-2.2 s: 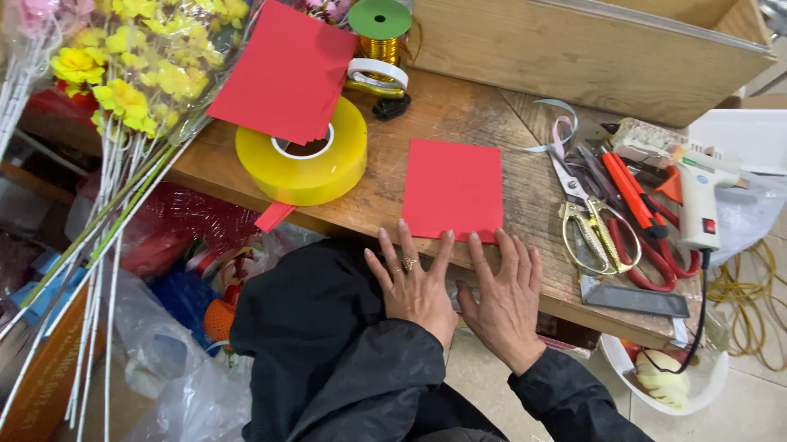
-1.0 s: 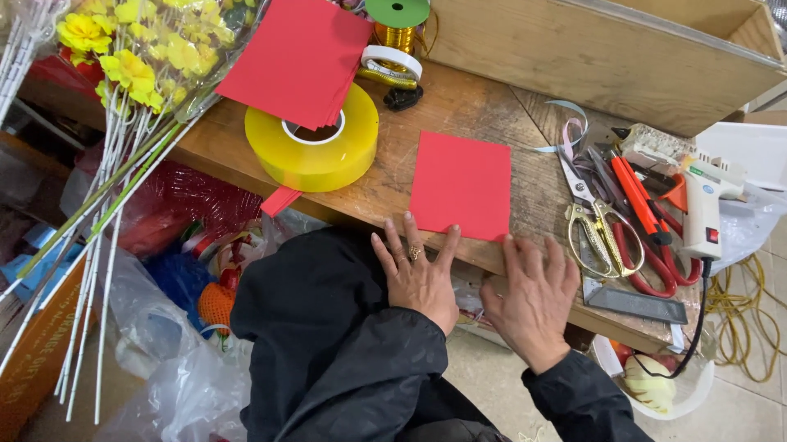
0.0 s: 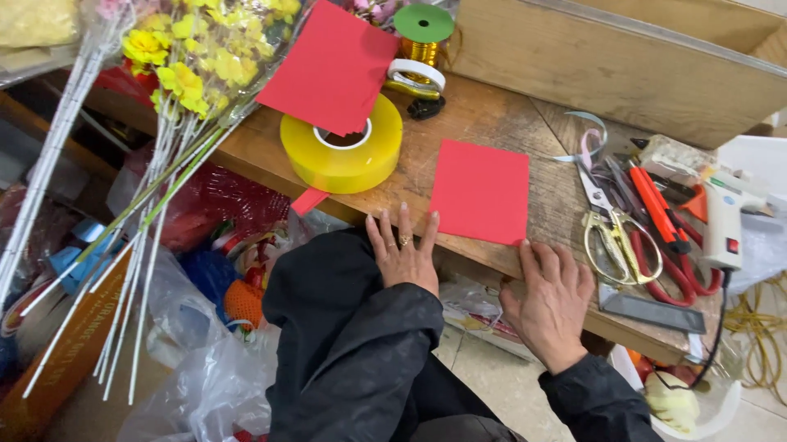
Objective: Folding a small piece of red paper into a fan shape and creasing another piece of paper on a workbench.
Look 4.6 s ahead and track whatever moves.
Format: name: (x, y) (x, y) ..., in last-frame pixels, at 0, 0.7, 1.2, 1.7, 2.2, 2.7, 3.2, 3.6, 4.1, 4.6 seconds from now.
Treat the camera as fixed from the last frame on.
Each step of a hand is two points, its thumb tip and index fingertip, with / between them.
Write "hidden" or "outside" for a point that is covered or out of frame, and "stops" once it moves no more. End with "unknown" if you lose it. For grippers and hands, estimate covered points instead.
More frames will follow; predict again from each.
red paper sheet with pleated edge: (480, 192) (501, 211) (499, 208) (521, 146) (470, 199) stops
left hand: (421, 259)/(435, 216) (450, 283)/(465, 281) (449, 262)/(456, 250) (449, 244)/(443, 208) (472, 248)/(472, 238) (468, 232)/(467, 229) (463, 237)/(463, 236) (471, 269)/(472, 231) (470, 298)/(470, 235) (471, 300)/(471, 234)
right hand: (506, 293)/(525, 245) (511, 279)/(492, 290) (482, 259)/(473, 262) (571, 217)/(569, 205) (513, 252)/(505, 245) (504, 232)/(504, 226) (505, 236)/(504, 227) (516, 246)/(508, 230) (486, 266)/(489, 239) (487, 270)/(501, 235)

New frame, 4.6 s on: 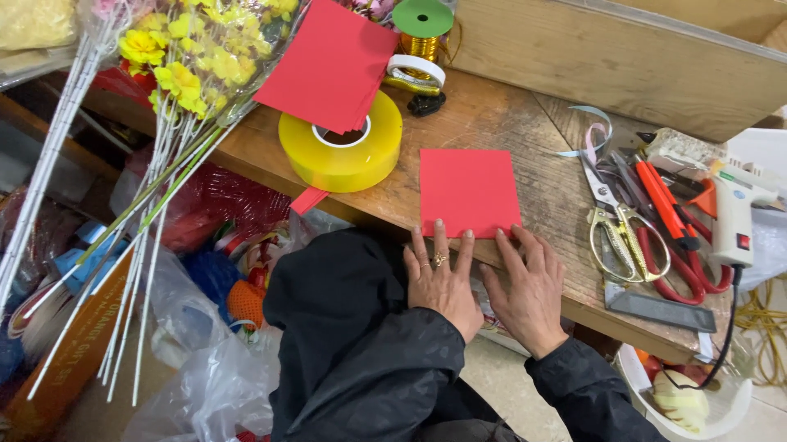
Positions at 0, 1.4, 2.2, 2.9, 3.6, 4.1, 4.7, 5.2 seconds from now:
red paper sheet with pleated edge: (469, 193) (472, 193) (475, 193) (478, 192) (478, 192) (476, 193) (485, 206) (619, 121)
left hand: (470, 300)/(469, 232) (451, 302)/(448, 231) (447, 297)/(448, 232) (433, 285)/(448, 231) (496, 314)/(510, 242) (431, 285)/(434, 220) (454, 279)/(465, 273) (439, 247)/(445, 236)
right hand: (486, 269)/(499, 234) (469, 278)/(486, 231) (453, 277)/(467, 229) (467, 273)/(491, 230) (506, 292)/(523, 237) (499, 290)/(524, 236) (488, 263)/(459, 274) (565, 219)/(569, 214)

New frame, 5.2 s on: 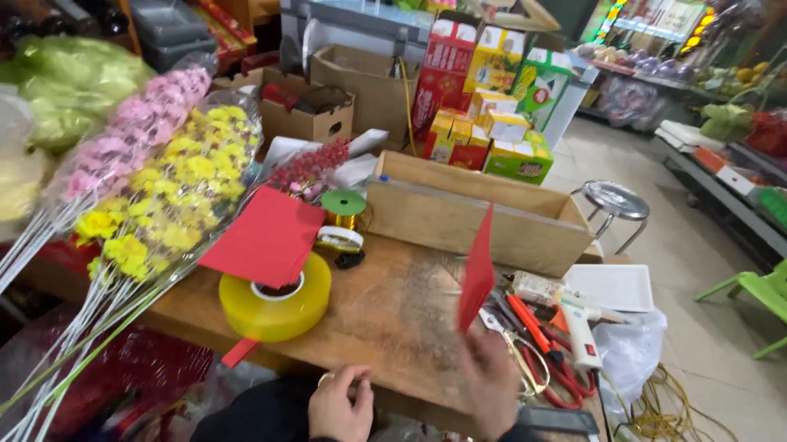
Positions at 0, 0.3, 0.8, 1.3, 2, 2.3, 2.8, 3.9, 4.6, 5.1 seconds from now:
red paper sheet with pleated edge: (477, 270) (412, 310) (387, 340) (393, 337) stops
left hand: (363, 385)/(368, 373) (376, 384)/(359, 354) (387, 382)/(387, 371) (387, 368)/(381, 374) (396, 378)/(380, 378) (389, 368)/(376, 369) (385, 367)/(377, 375) (382, 365)/(373, 364) (359, 362)/(360, 364) (358, 376)/(359, 377)
right hand: (460, 346)/(462, 341) (463, 337)/(459, 334) (438, 377)/(434, 367) (422, 365)/(421, 356) (421, 369)/(419, 358) (424, 365)/(421, 354) (413, 377)/(407, 358) (399, 394)/(396, 369) stops

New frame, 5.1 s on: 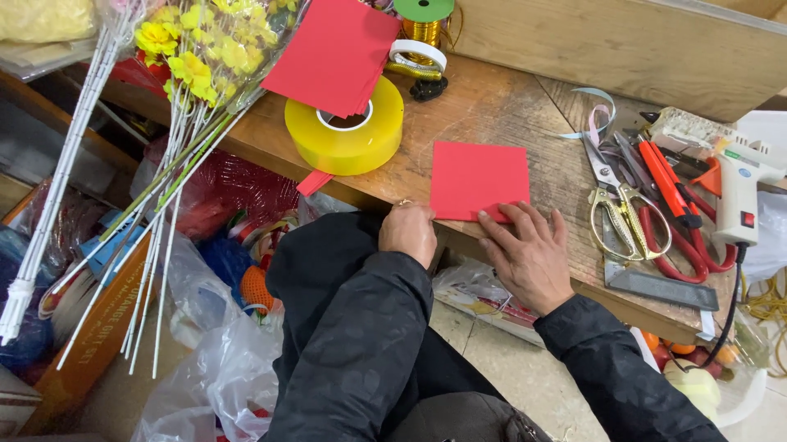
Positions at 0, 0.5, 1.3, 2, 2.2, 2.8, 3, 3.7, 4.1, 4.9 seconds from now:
red paper sheet with pleated edge: (480, 180) (484, 180) (482, 181) (480, 181) (480, 180) (483, 179) (482, 181) (483, 184) (487, 219) (485, 189)
left hand: (435, 218)/(436, 219) (433, 210)/(433, 217) (469, 263)/(475, 214) (465, 270)/(481, 219) (464, 265)/(481, 218) (486, 266)/(505, 208) (450, 238)/(455, 200) (448, 246)/(459, 208) (475, 279)/(482, 263) (474, 232)/(476, 223)
right hand: (483, 244)/(479, 216) (483, 242)/(479, 213) (539, 225)/(527, 214) (486, 245)/(488, 213) (485, 244)/(487, 216) (521, 246)/(522, 219) (521, 245)/(521, 219) (532, 249)/(530, 223) (499, 260)/(490, 270) (506, 231)/(500, 222)

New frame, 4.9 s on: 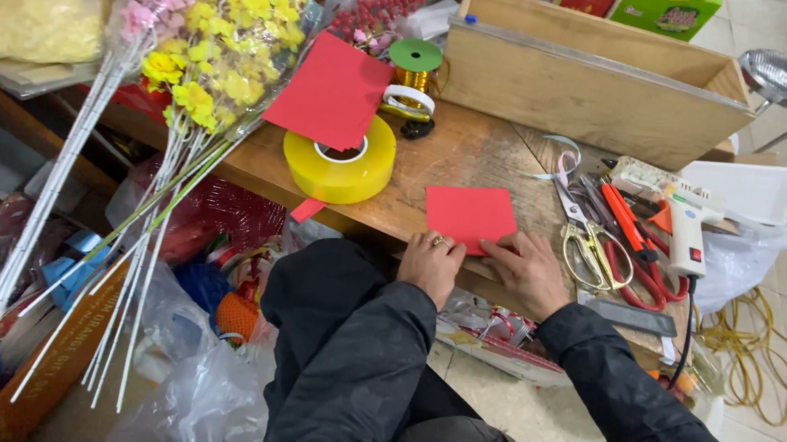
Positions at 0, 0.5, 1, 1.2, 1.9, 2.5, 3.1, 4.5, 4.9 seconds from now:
left hand: (460, 259)/(462, 251) (462, 248)/(458, 247) (466, 250)/(458, 249) (465, 250)/(456, 249) (469, 288)/(474, 248) (502, 311)/(497, 251) (449, 305)/(438, 242) (466, 256)/(467, 247) (461, 258)/(459, 257)
right hand: (490, 258)/(484, 249) (491, 242)/(490, 234) (496, 251)/(493, 241) (496, 252)/(492, 245) (484, 267)/(482, 247) (514, 269)/(513, 250) (522, 269)/(520, 249) (499, 260)/(493, 239) (504, 260)/(496, 253)

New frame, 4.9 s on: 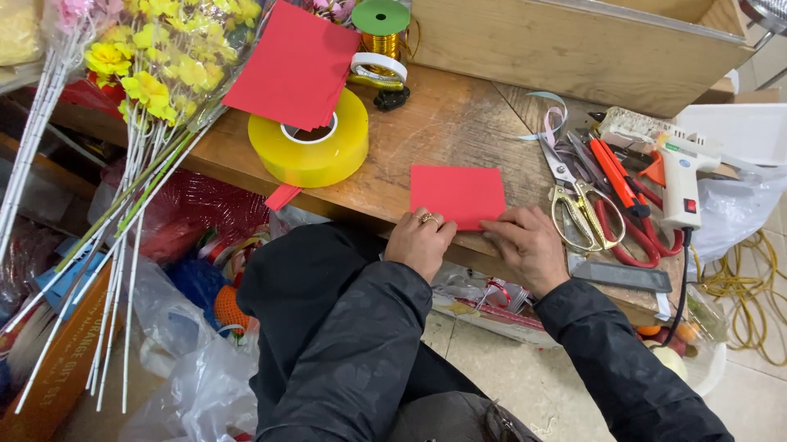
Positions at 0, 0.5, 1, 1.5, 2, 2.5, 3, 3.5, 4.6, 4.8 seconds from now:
left hand: (448, 233)/(447, 232) (448, 230)/(447, 229) (444, 225)/(446, 229) (448, 227)/(450, 221) (449, 230)/(450, 224) (448, 228)/(449, 224) (442, 229)/(444, 221) (433, 229)/(435, 218) (415, 229)/(421, 217) (407, 225)/(421, 215)
right hand: (492, 232)/(483, 226) (498, 235)/(502, 209) (494, 231)/(494, 226) (487, 226)/(488, 219) (489, 227)/(489, 218) (483, 234)/(487, 222) (492, 232)/(489, 220) (492, 234)/(489, 219) (483, 233)/(472, 223) (435, 245)/(426, 220)

